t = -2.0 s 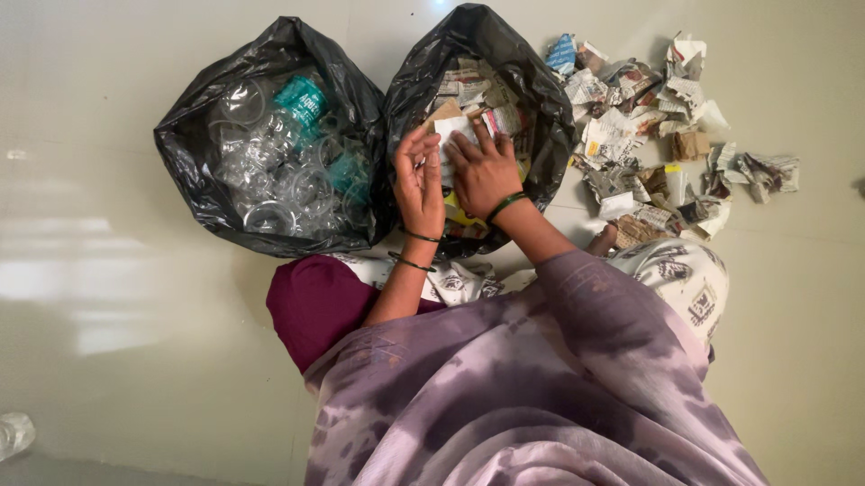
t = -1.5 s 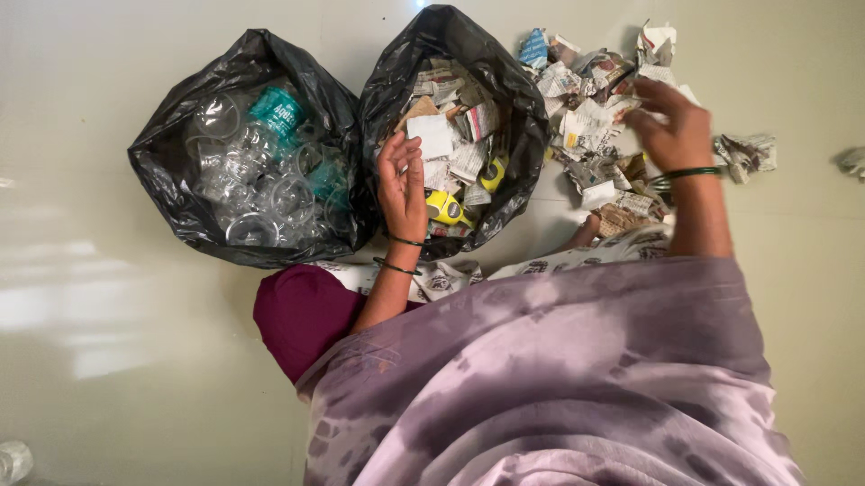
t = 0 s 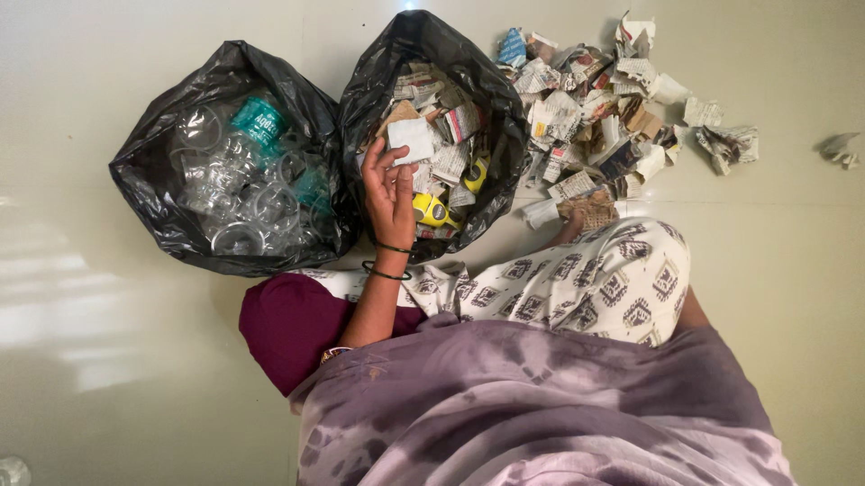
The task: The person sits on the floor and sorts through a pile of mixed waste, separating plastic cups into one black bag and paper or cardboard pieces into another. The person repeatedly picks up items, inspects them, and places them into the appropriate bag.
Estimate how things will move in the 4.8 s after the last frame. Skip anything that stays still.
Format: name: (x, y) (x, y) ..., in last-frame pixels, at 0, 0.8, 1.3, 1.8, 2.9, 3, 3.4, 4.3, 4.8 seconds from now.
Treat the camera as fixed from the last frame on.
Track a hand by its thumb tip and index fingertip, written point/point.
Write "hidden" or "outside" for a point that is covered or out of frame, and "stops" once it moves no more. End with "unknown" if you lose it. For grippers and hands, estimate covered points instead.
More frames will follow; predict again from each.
crumpled newspaper piece: (727, 146) (703, 134) (687, 158) stops
small crumpled paper scrap: (841, 150) (841, 150) outside (779, 70) hidden hidden hidden hidden hidden
newspaper scrap with yellow patch: (553, 119) (553, 119) (553, 119) (553, 119) (553, 109) (553, 104) (554, 103) (469, 198) (471, 197)
left hand: (405, 171)/(381, 141) (413, 163)/(388, 133) (406, 161)/(385, 132) (407, 159)/(389, 131) (420, 172)/(402, 142) (421, 173)/(404, 143) (457, 187)/(444, 159) (453, 187)/(445, 157) (429, 176)/(445, 156)
right hand: (619, 227)/(623, 219) (701, 141)/(716, 127) outside (748, 99)/(761, 85) (564, 147)/(556, 130) (564, 141)/(554, 119) (580, 132)/(569, 124) (500, 187)/(493, 172) (486, 180)/(478, 174)

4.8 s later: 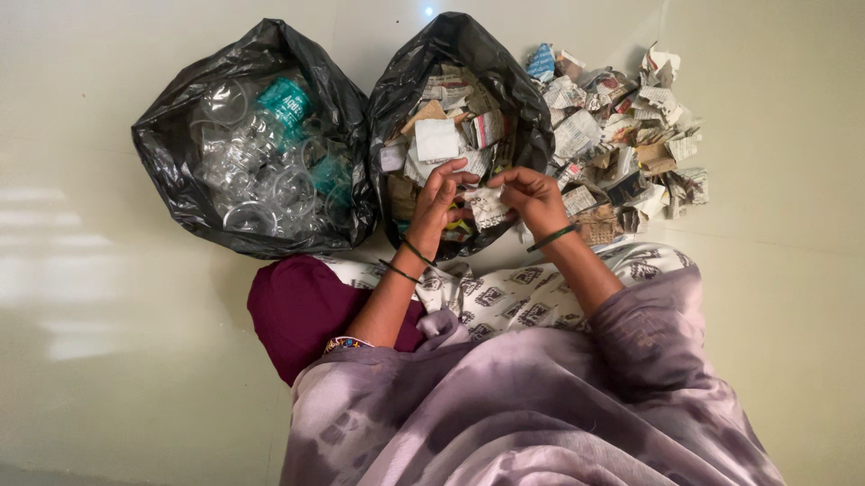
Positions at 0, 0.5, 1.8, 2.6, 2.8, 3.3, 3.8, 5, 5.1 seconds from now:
newspaper scrap with yellow patch: (487, 207) (438, 132) stops
white paper piece: hidden hidden hidden (615, 148) (580, 154) (483, 180) stops
left hand: (449, 182)/(464, 163) (403, 170)/(409, 152) (430, 171)/(421, 144) (435, 175)/(427, 150) (459, 186)/(456, 164) (473, 194)/(468, 188) (477, 202)/(466, 199) (437, 178)/(428, 174) (436, 177)/(428, 170)
right hand: (501, 191)/(494, 184) (465, 157)/(458, 137) (641, 155)/(634, 143) (650, 138)/(641, 137) (624, 146)/(615, 149) (517, 180)/(508, 171) (498, 182)/(496, 182) (511, 168)/(502, 172) (510, 168)/(501, 170)

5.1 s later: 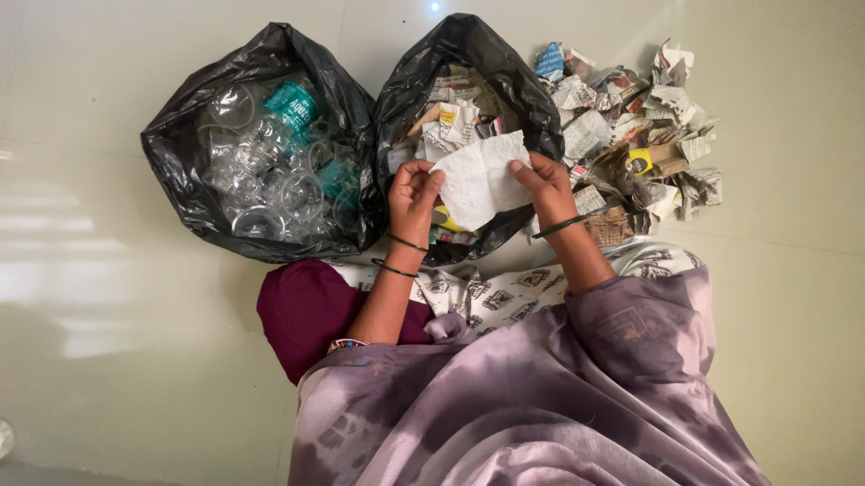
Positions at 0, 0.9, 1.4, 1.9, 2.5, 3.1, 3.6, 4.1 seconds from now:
white paper piece: (481, 178) (492, 181) (482, 176) (487, 174) (475, 151) (486, 149) stops
left hand: (439, 175)/(431, 169) (473, 195)/(465, 163) (466, 197)/(458, 157) (463, 187)/(452, 155) (464, 203)/(456, 160) (466, 193)/(458, 152) (461, 191)/(459, 157) (464, 184)/(465, 151)
right hand: (515, 166)/(505, 168) (498, 184)/(488, 169) (482, 208)/(470, 168) (496, 184)/(492, 177) (472, 186)/(476, 131) (623, 120)/(622, 102) (610, 161)/(610, 152) (620, 148)/(620, 141)

